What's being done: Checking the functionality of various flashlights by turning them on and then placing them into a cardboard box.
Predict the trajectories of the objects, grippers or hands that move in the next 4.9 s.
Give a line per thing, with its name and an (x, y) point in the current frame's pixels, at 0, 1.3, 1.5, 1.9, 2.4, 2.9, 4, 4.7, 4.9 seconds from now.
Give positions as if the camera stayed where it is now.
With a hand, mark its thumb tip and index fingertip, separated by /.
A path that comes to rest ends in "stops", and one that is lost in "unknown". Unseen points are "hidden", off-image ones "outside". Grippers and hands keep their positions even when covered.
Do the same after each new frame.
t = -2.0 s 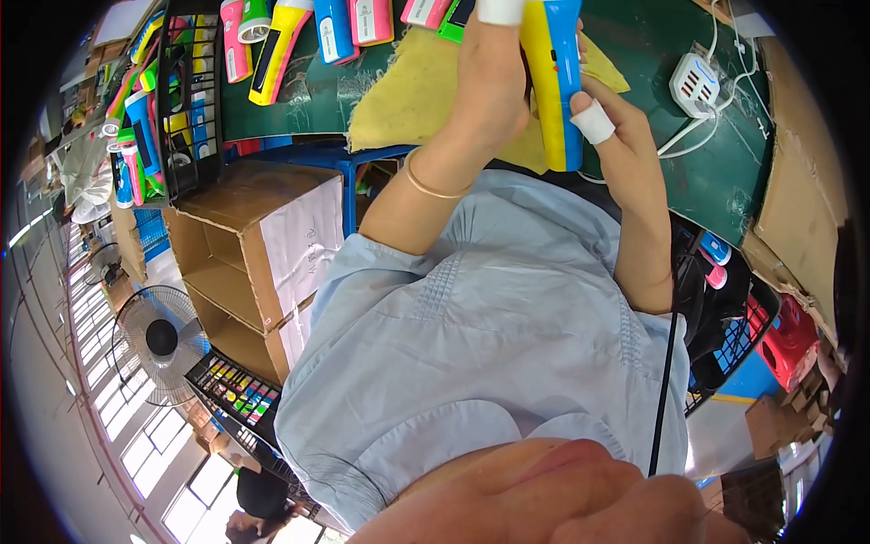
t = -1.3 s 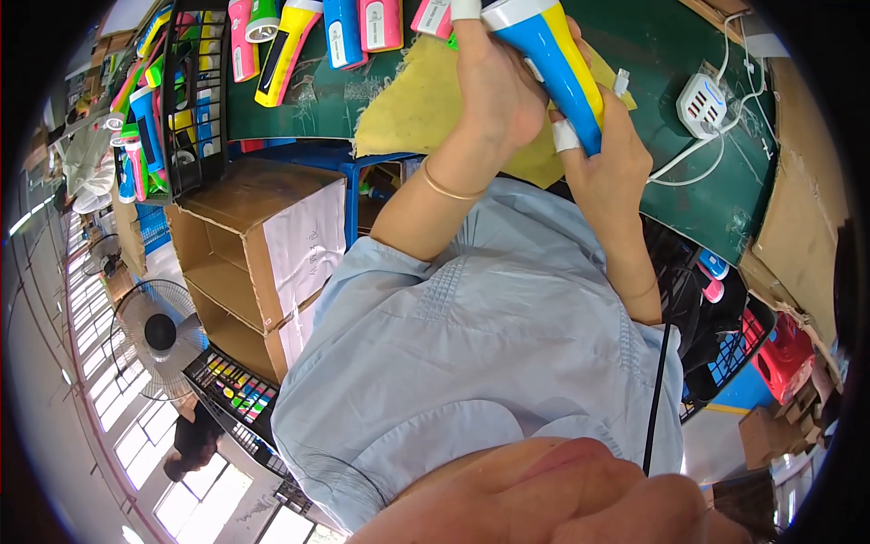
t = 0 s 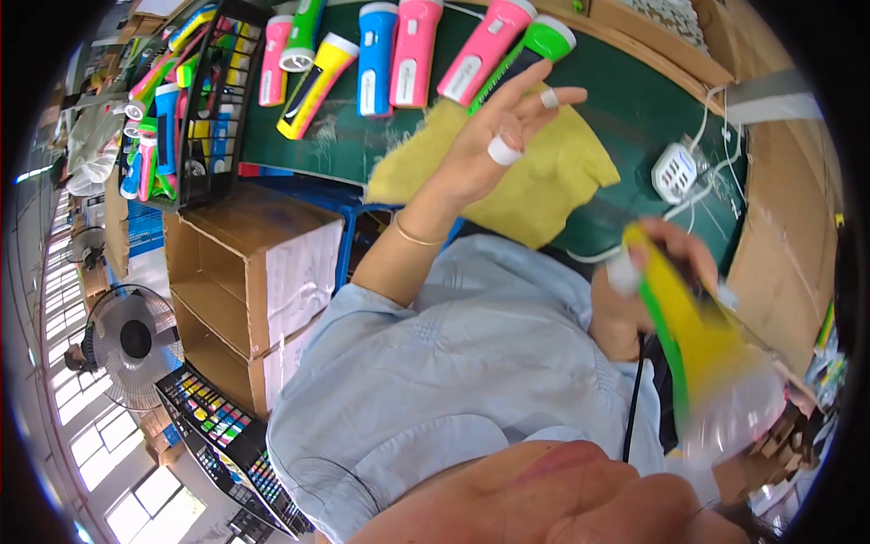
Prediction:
green and yellow flashlight: (693, 340) (579, 118) (536, 105) (562, 153) (553, 159) (569, 251) (566, 175) (562, 182) (556, 175)
white charging cable: (591, 257) (601, 257) (597, 257) (586, 261) (641, 238) (652, 231) (587, 261) (648, 235) (645, 235)
left hand: (543, 146)/(558, 69) (600, 106)/(581, 64) (578, 72)/outside (578, 92)/(597, 104) (534, 68)/(582, 82) (572, 267)/(592, 211) (586, 209)/(565, 135) (535, 76)/(579, 103) (521, 71)/(580, 108)
right hand: (580, 201)/(598, 160) (632, 211)/(618, 194) (632, 201)/(618, 183) (600, 171)/(601, 154) (562, 272)/(553, 250) (572, 233)/(585, 198) (592, 193)/(599, 203) (559, 207)/(558, 174) (555, 200)/(555, 167)

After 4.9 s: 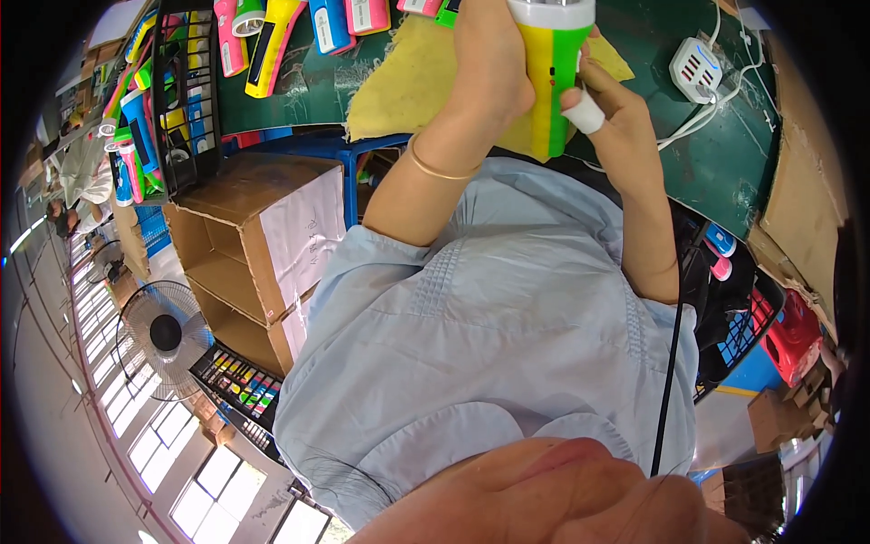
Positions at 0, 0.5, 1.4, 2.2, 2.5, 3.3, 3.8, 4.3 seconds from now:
green and yellow flashlight: (552, 71) (578, 83) hidden hidden hidden hidden hidden hidden
pink and blue flashlight: hidden hidden (673, 99) (565, 39) (571, 35) (558, 49) (533, 63) (578, 172)
white charging cable: (673, 137) (680, 132) hidden (613, 170) (609, 170) (604, 168) (643, 149) (677, 133)
left hand: outside outside (583, 135)/(596, 113) outside outside outside outside (569, 170)/(591, 108)
right hand: (555, 99)/(552, 65) (606, 84)/(573, 79) (625, 37)/(610, 20) (616, 119)/(598, 100) (642, 108)/(613, 94) (603, 64)/(594, 46) (554, 188)/(539, 159) (588, 129)/(586, 99)

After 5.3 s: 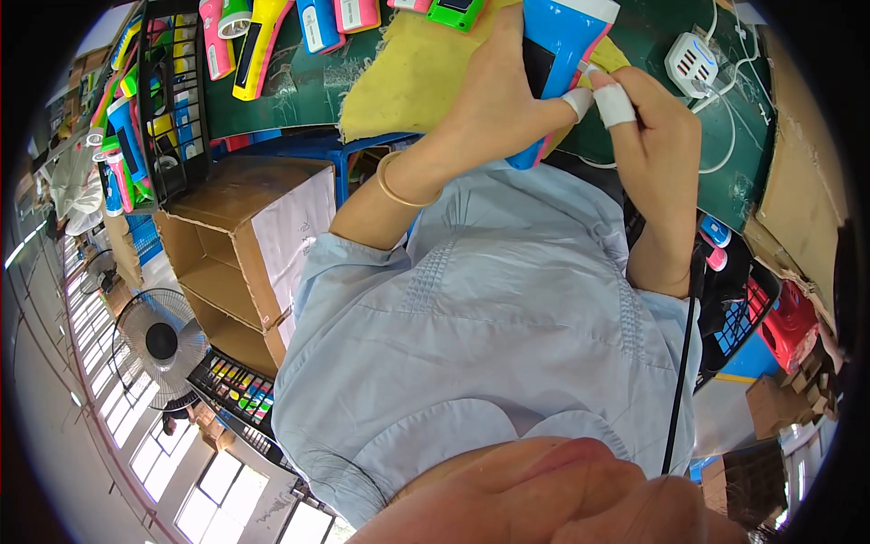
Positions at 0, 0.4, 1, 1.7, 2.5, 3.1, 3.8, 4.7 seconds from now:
pink and blue flashlight: (557, 71) (521, 64) (559, 57) (527, 57) hidden hidden hidden hidden
blue and pink flashlight: hidden hidden hidden hidden hidden (767, 160) (559, 31) (532, 27)
white charging cable: (601, 165) (626, 159) (672, 129) (669, 127) (754, 163) (640, 142) (604, 167) (610, 163)
left hand: (590, 91)/(536, 5) (554, 27)/outside outside outside unknown
right hand: (590, 85)/(599, 91) (671, 99)/(663, 58) (567, 81)/(546, 51) (555, 86)/(531, 65) (801, 126)/(795, 107) (668, 45)/(676, 10) (608, 100)/(601, 76) (601, 49)/(598, 32)

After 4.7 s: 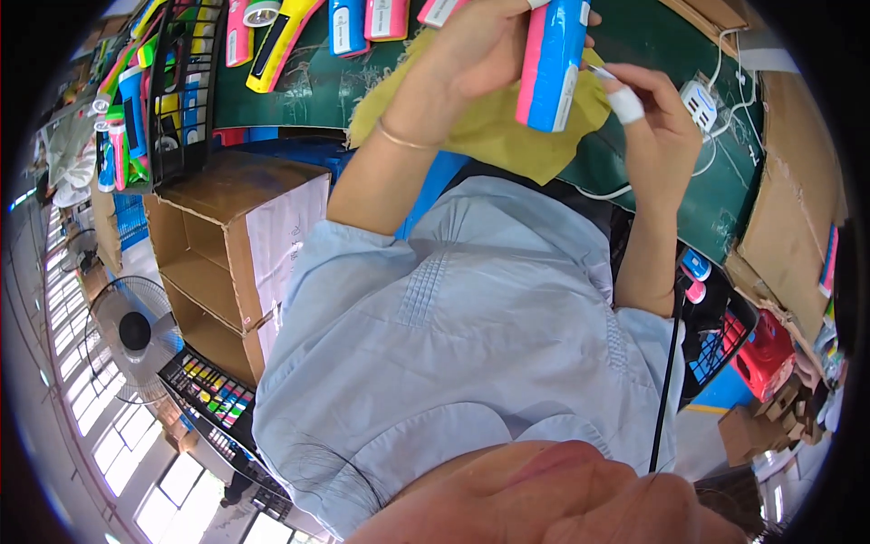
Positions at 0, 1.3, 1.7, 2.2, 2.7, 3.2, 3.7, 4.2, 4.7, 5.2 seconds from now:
blue and pink flashlight: (553, 61) (555, 97) (577, 178) (564, 111) (562, 105) (564, 108) (576, 112) (563, 111) (575, 107) hidden
white charging cable: (608, 194) (665, 173) (676, 171) (618, 202) (603, 199) (686, 165) (689, 165) (610, 204) (668, 179) (754, 187)
left hand: outside (549, 44)/(582, 42) (576, 201)/(602, 125) (586, 130)/(583, 79) (596, 121)/(555, 38) (595, 124)/(545, 29) (600, 134)/(570, 50) (584, 69)/(577, 48) (548, 29)/(587, 53) outside
right hand: (612, 89)/(611, 72) (552, 194)/(595, 134) (598, 152)/(597, 124) (645, 151)/(622, 158) (604, 122)/(607, 129) (595, 109)/(611, 126) (606, 114)/(620, 131) (639, 132)/(632, 97) (574, 134)/(562, 96) (803, 182)/(798, 154)

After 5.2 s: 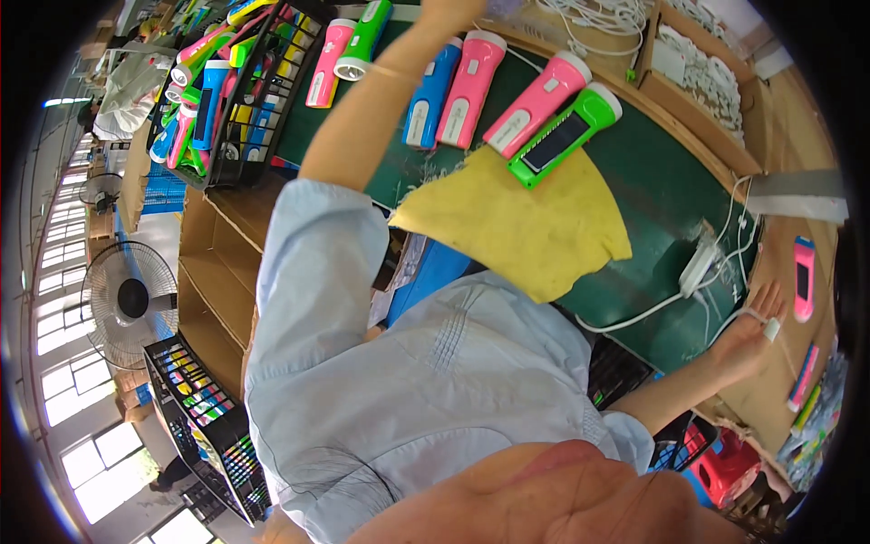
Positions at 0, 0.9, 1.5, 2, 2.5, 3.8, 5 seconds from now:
pink and blue flashlight: hidden (662, 250) (558, 269) (579, 234) (549, 158) (553, 246) (578, 218)
white charging cable: (727, 322) (584, 324) (590, 330) (589, 328) (591, 334) (636, 330) (586, 331)
left hand: outside (561, 238)/(581, 242) (584, 269)/(589, 250) (602, 205)/(608, 204) (602, 93)/(551, 42) (563, 294)/(593, 200) (588, 260)/(570, 185)
right hand: (775, 319)/(779, 292) (608, 243)/(634, 220) (603, 287)/(609, 264) (602, 286)/(602, 268) (617, 268)/(611, 255) (555, 284)/(580, 253) (596, 251)/(599, 260)

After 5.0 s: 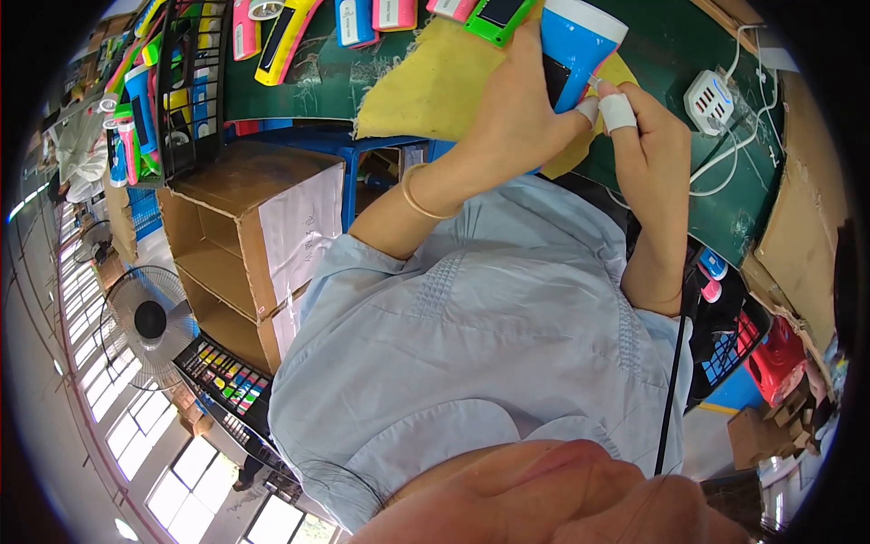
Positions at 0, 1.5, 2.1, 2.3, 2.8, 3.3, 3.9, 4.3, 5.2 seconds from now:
pink and blue flashlight: hidden hidden outside (728, 145) (569, 51) (594, 47) (581, 65) (572, 69) (586, 182)
white charging cable: (618, 201) (624, 203) (620, 190) (619, 193) (617, 200) (624, 204) (629, 208) (701, 179) (689, 184)
left hand: (598, 115)/(548, 31) outside unknown
right hand: (605, 97)/(612, 112) (636, 110)/(617, 80) (629, 72)/(620, 35) (635, 84)/(643, 51) (615, 147)/(612, 124) (643, 141)/(640, 112) (630, 95)/(631, 78) (580, 168)/(586, 128) (607, 153)/(607, 124)

